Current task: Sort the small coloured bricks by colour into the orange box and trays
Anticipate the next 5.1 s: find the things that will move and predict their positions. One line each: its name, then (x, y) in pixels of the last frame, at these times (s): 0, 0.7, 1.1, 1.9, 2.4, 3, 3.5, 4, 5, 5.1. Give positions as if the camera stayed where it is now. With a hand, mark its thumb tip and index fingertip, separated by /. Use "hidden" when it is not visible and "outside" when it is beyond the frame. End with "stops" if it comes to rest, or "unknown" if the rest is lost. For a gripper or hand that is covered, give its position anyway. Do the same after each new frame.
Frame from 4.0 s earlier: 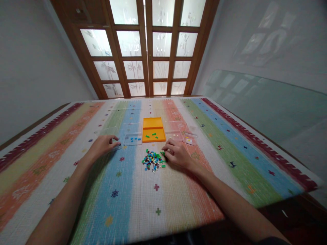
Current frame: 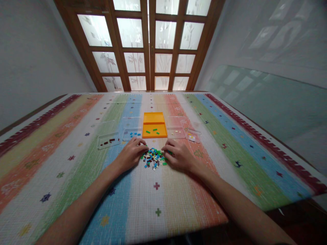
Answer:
small dark brown brick: (148, 150) (108, 132) (111, 135) (115, 135) stops
small dark brown brick: hidden hidden hidden hidden hidden hidden hidden (149, 155) (111, 136) (112, 136)
left hand: (146, 150)/(150, 151) (109, 135)/(108, 133) (110, 137)/(111, 136) (120, 138)/(124, 136) (145, 153)/(148, 154) (147, 154)/(147, 154) (148, 154)/(149, 155) (149, 156)/(150, 156) (111, 137)/(111, 137) (111, 137)/(111, 137)

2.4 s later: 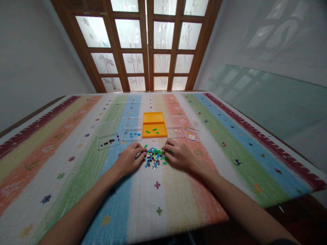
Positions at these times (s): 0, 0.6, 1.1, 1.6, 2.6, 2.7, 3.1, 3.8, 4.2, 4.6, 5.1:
small dark brown brick: hidden hidden hidden (149, 155) (111, 136) (112, 137) (112, 136) (115, 137) (115, 137) (115, 137) hidden
small blue brick: hidden hidden hidden hidden hidden hidden hidden hidden hidden (143, 155) (130, 136)
left hand: (145, 153)/(148, 154) (147, 154)/(148, 153) (148, 154)/(149, 155) (149, 156)/(150, 156) (111, 137)/(111, 137) (111, 138)/(111, 137) (112, 136)/(113, 136) (139, 152)/(141, 150) (142, 156)/(146, 156) (142, 156)/(145, 159) (129, 137)/(131, 138)

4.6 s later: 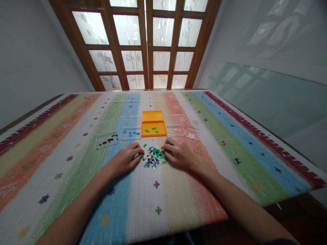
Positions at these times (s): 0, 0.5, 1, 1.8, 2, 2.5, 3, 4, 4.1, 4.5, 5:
small green brick: (145, 145) (145, 145) (145, 145) (145, 145) (146, 146) (153, 149) (161, 135) (159, 130) stops
small blue brick: (143, 154) (129, 135) (126, 132) (126, 134) (126, 134) (126, 134) hidden hidden hidden hidden hidden
left hand: (141, 155)/(145, 158) (128, 136)/(130, 137) (126, 132)/(127, 134) (143, 147)/(144, 147) (145, 147)/(145, 149) (151, 155)/(154, 153) (142, 147)/(146, 144) (143, 151)/(146, 151) (144, 154)/(147, 153) (144, 157)/(146, 158) (142, 155)/(146, 157)
right hand: (164, 150)/(164, 154) (165, 151)/(163, 154) (164, 151)/(164, 155) (165, 149)/(164, 153) (165, 149)/(164, 152) (158, 152)/(157, 152) (163, 138)/(163, 139) (160, 146)/(155, 148) (158, 148)/(153, 150) (157, 149)/(152, 149) (155, 148)/(152, 147)

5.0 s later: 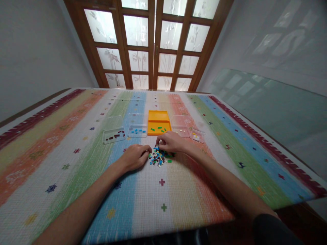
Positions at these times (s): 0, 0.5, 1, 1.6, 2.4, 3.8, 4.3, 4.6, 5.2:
tiny cream brick: hidden (156, 146) (170, 131) (173, 127) hidden hidden hidden hidden hidden
tiny cream brick: hidden hidden (153, 154) (153, 146) (150, 139) (180, 131) hidden hidden hidden
left hand: (148, 153)/(151, 155) (150, 155)/(150, 156) (152, 156)/(152, 156) (153, 147)/(152, 150) (152, 139)/(148, 143) (149, 149)/(149, 150) (155, 158)/(157, 158) (155, 158)/(155, 161) (154, 159)/(155, 159)
right hand: (161, 146)/(157, 146) (157, 149)/(156, 147) (171, 132)/(169, 134) (177, 129)/(172, 129) (151, 142)/(151, 142) (183, 131)/(179, 132) (167, 153)/(161, 154) (166, 152)/(160, 154) (167, 152)/(164, 155)

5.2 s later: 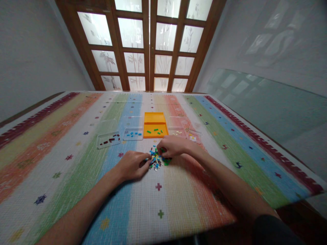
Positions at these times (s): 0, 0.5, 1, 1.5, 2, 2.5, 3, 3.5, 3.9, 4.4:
tiny yellow brick: hidden hidden hidden hidden hidden hidden (156, 147) (197, 133) stops
left hand: (150, 162)/(151, 163) (149, 160)/(151, 159) (147, 156)/(147, 156) (146, 156)/(146, 155) stops
right hand: (164, 155)/(161, 158) (161, 156)/(157, 156) (158, 157)/(156, 155) (160, 158)/(158, 157) (158, 160)/(158, 159) (160, 159)/(159, 158) (160, 155)/(160, 155) (198, 133)/(199, 135) stops

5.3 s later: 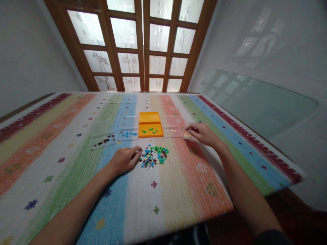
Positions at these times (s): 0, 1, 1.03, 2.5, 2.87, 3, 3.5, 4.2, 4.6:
small dark brown brick: hidden (141, 159) (141, 159) (101, 137) (102, 137) (102, 137) (102, 138) hidden hidden
left hand: (140, 153)/(141, 154) (139, 163)/(141, 162) (139, 163)/(140, 163) (100, 139)/(100, 140) (100, 139)/(101, 138) (101, 139)/(101, 139) (102, 139)/(101, 141) (139, 153)/(142, 153) (143, 158)/(144, 161)
right hand: (189, 131)/(185, 133) (167, 149)/(161, 147) (167, 149)/(161, 147) (168, 148)/(164, 148) (167, 149)/(164, 151) stops

